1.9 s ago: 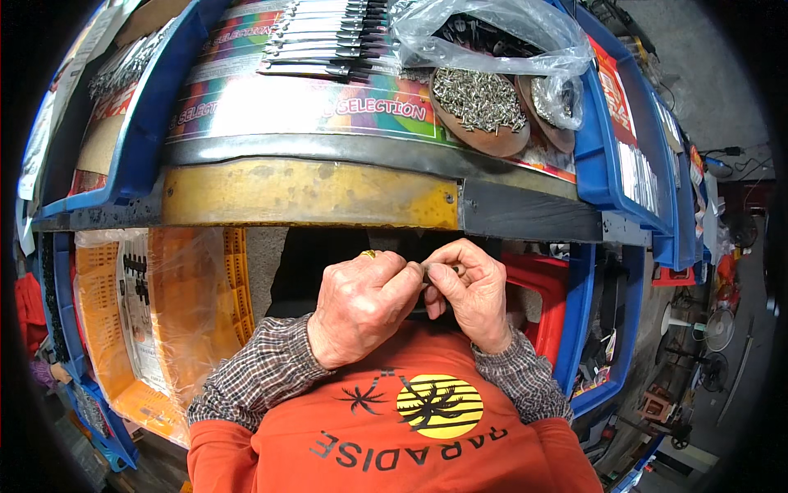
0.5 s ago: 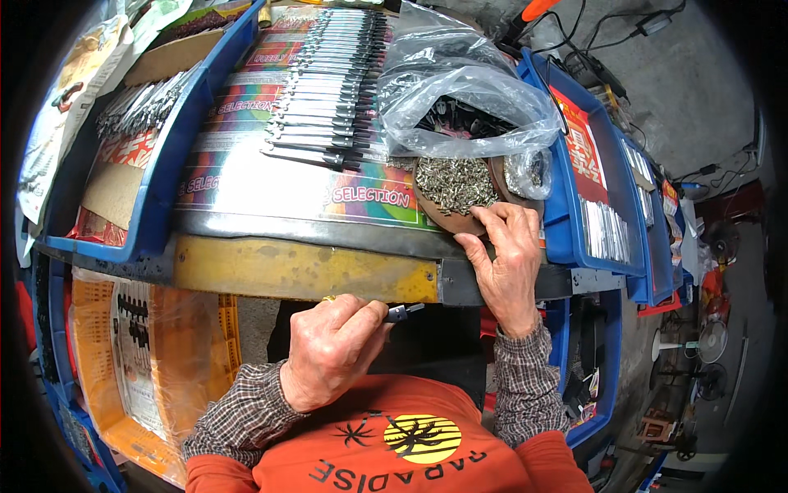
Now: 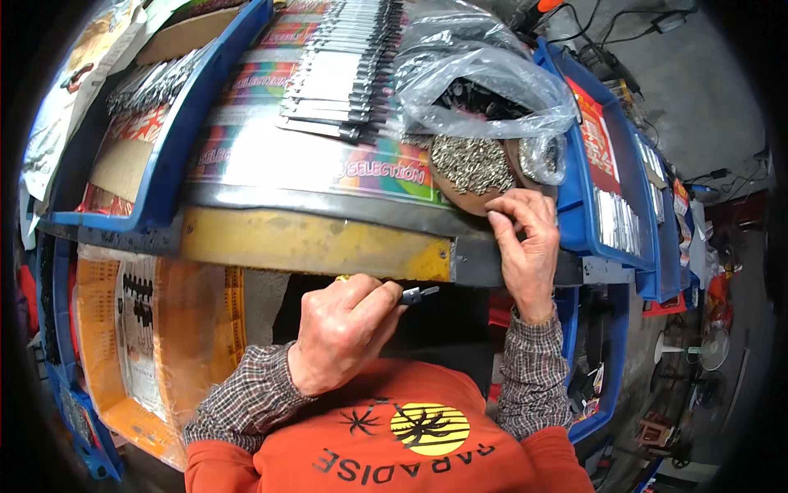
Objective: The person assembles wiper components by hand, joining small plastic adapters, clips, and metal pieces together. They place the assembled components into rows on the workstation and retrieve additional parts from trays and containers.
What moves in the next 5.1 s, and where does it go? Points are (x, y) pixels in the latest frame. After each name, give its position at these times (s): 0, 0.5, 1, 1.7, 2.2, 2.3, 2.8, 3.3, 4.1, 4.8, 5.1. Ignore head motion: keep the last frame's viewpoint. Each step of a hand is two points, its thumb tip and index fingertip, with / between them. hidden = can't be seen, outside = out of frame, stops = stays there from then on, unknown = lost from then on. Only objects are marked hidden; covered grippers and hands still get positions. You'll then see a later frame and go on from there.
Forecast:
assembled metal arms with black plastic head: (410, 296) (409, 299) (410, 301) (412, 306) (415, 313) (415, 313) (415, 307) stops
small silver screw: hidden hidden (494, 213) (450, 283) hidden hidden hidden hidden hidden (421, 305) (425, 305)
left hand: (391, 309)/(394, 295) (393, 310)/(393, 296) (390, 312)/(393, 299) (400, 318)/(395, 307) (406, 324)/(401, 316) (405, 325)/(400, 317) (396, 319)/(401, 306) stops
right hand: (494, 215)/(494, 206) (496, 218)/(497, 206) (501, 215)/(499, 207) (461, 287)/(463, 280) (424, 316)/(433, 309) (424, 316)/(433, 308) (420, 316)/(424, 304) (423, 313)/(432, 301) (418, 311)/(426, 301) (421, 314)/(429, 293) (425, 313)/(422, 290)

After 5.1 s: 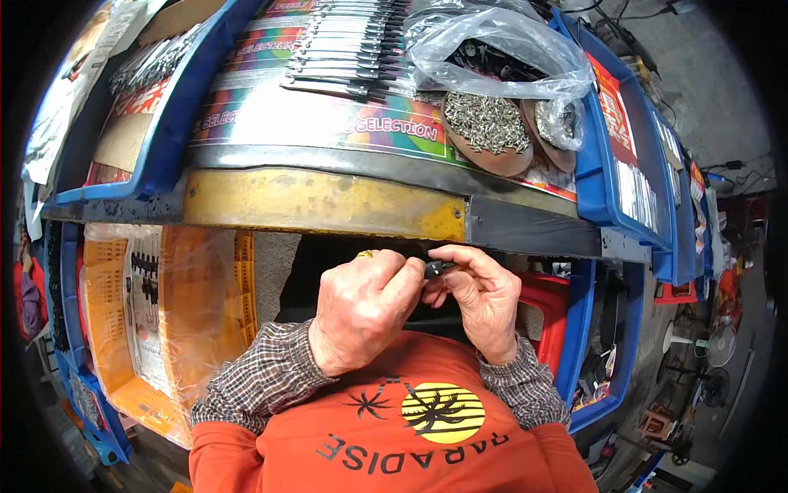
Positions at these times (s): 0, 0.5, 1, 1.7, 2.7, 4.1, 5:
assembled metal arms with black plastic head: (432, 269) (430, 278) (426, 272) (426, 273) (343, 121) outside outside
left hand: (406, 282)/(416, 268) (409, 285)/(414, 273) (408, 280)/(413, 270) (402, 284)/(413, 272) (331, 132)/(331, 114) outside outside
right hand: (438, 277)/(435, 254) (443, 274)/(432, 260) (439, 266)/(428, 255) (433, 268)/(423, 261) (455, 251)/(457, 234) (511, 311)/(485, 298) (531, 316)/(510, 308)

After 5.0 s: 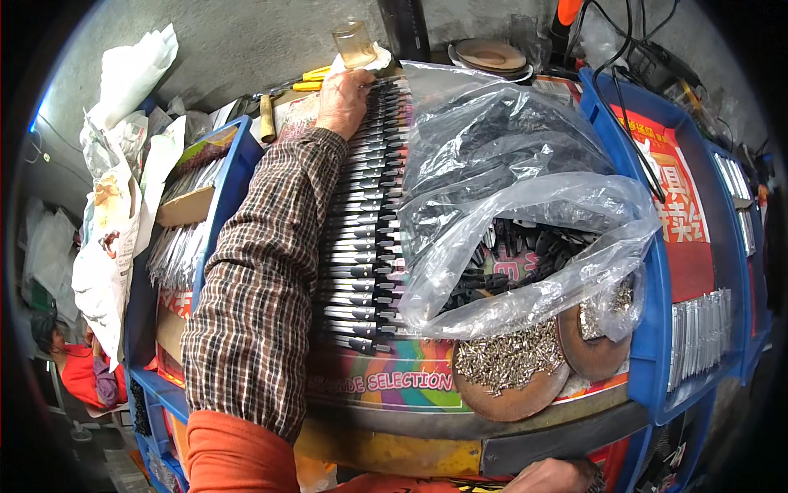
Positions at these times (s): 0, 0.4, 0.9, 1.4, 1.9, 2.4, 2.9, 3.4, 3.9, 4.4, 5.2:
flat silver metal arm: hidden hidden hidden hidden hidden hidden hidden hidden hidden (276, 324) (448, 424)
flat silver metal arm: hidden hidden hidden hidden hidden hidden hidden hidden hidden (687, 282) (711, 376)
left hand: (361, 90)/(366, 77) (347, 99)/(355, 86) (240, 184)/(239, 178) (218, 314)/(216, 311) (246, 308)/(239, 298) (265, 260)/(259, 253) (276, 253)/(258, 244) (234, 253)/(228, 254) (200, 276)/(197, 269) (285, 349)/(284, 349) (442, 440)/(447, 430)
right hand: outside outside (530, 473)/(515, 457) (531, 440)/(525, 428) (543, 415)/(539, 405) (554, 405)/(550, 396) (558, 415)/(548, 408) (690, 371)/(692, 358) (687, 295)/(689, 273) (678, 291)/(685, 271) (701, 370)/(701, 373)

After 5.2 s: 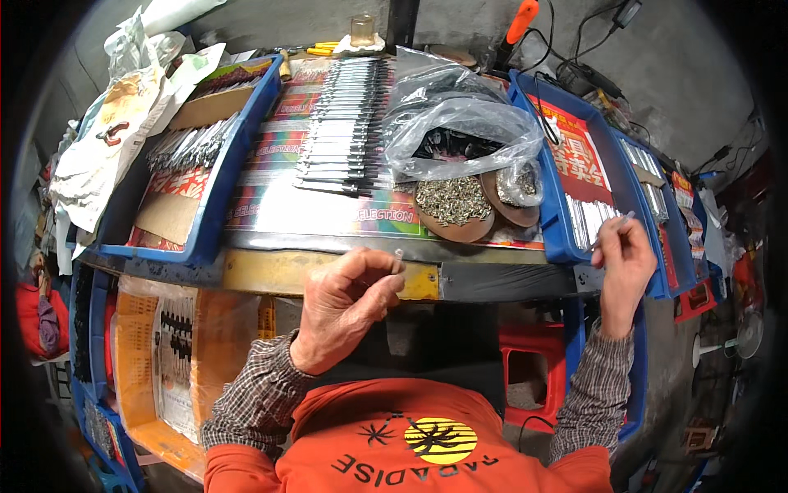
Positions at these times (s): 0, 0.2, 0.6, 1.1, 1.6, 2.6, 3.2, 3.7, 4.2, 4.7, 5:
flat silver metal arm: (398, 261) (402, 300) (412, 323) (414, 327) (416, 325) (412, 354) (413, 296) (404, 287) (407, 287) (406, 309) (407, 320)
flat silver metal arm: (613, 230) (539, 287) (440, 327) (422, 332) (425, 327) (415, 358) (417, 298) (406, 289) (409, 291) (410, 312) (410, 323)
black plastic adapter head: hidden hidden hidden hidden hidden hidden hidden hidden hidden (440, 285) (439, 310)
left hand: (394, 282)/(397, 271) (406, 296)/(408, 288) (417, 321)/(415, 313) (423, 319)/(420, 317) (419, 320)/(423, 323) (425, 347)/(427, 348) (417, 300)/(414, 286) (398, 298)/(397, 283) (402, 299)/(400, 283) (401, 322)/(400, 305) unknown
right hand: (602, 226)/(603, 231) (526, 288)/(529, 279) (429, 340)/(427, 293) (415, 337)/(415, 288) (416, 339)/(415, 291) (431, 333)/(426, 325) (432, 284)/(430, 275) (443, 143)/(453, 140) (460, 142)/(466, 143) (441, 295)/(441, 267) (439, 318)/(439, 288)

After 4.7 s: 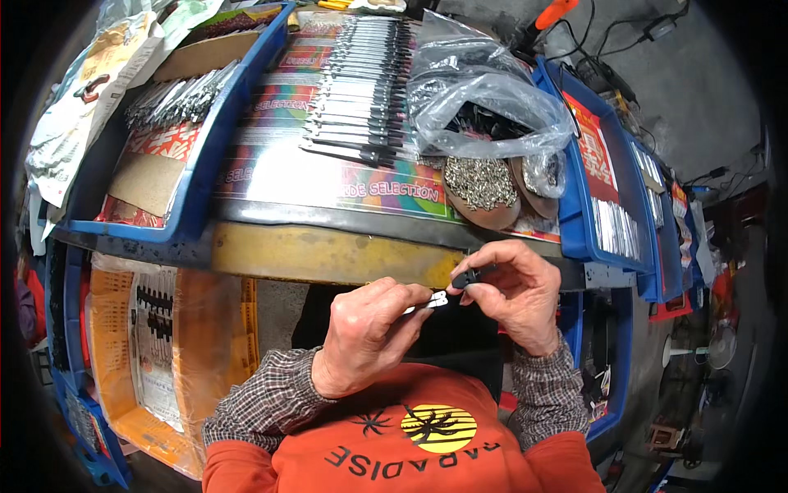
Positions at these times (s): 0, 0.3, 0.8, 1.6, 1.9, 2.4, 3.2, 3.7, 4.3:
flat silver metal arm: (427, 302) (426, 313) (423, 330) hidden hidden hidden hidden hidden hidden
flat silver metal arm: (431, 306) (429, 316) (426, 332) hidden hidden hidden hidden hidden hidden
black plastic adapter head: (465, 279) (460, 304) (446, 316) (430, 341) (425, 355) (424, 363) (426, 349) (420, 313) (403, 308)
right hand: (465, 288)/(467, 259) (460, 312)/(462, 280) (453, 317)/(447, 296) (429, 347)/(426, 329) (427, 360)/(424, 343) (424, 370)/(421, 355) (424, 357)/(425, 340) (475, 263)/(480, 243) (468, 230)/(479, 212)

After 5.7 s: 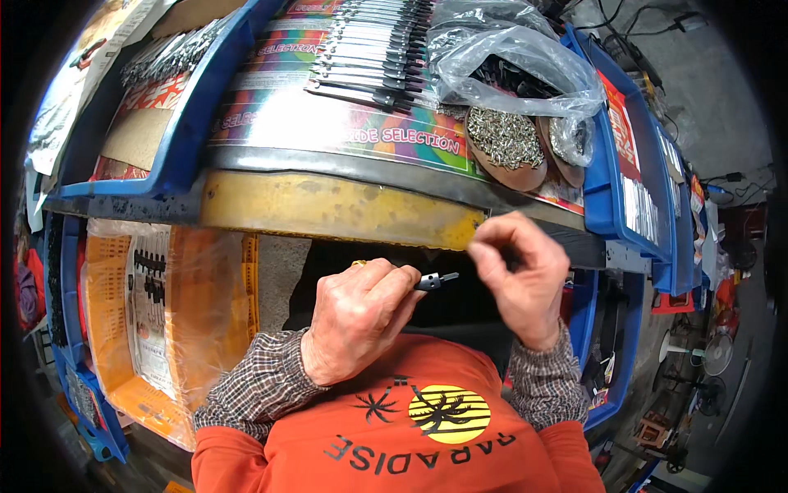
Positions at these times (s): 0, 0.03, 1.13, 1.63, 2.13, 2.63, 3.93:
black plastic adapter head: (431, 282) (431, 283) (428, 293) (447, 290) (428, 267) (428, 268) (431, 284)
left hand: (412, 296)/(412, 282) (413, 297)/(413, 282) (415, 303)/(417, 289) (425, 302)/(432, 282) (403, 282)/(412, 263) (404, 282)/(411, 266) (412, 296)/(416, 282)
right hand: (479, 240)/(484, 235) (469, 252)/(475, 246) (435, 300)/(440, 287) (456, 282)/(458, 264) (499, 193)/(511, 172) (493, 190)/(504, 170) (441, 288)/(449, 281)

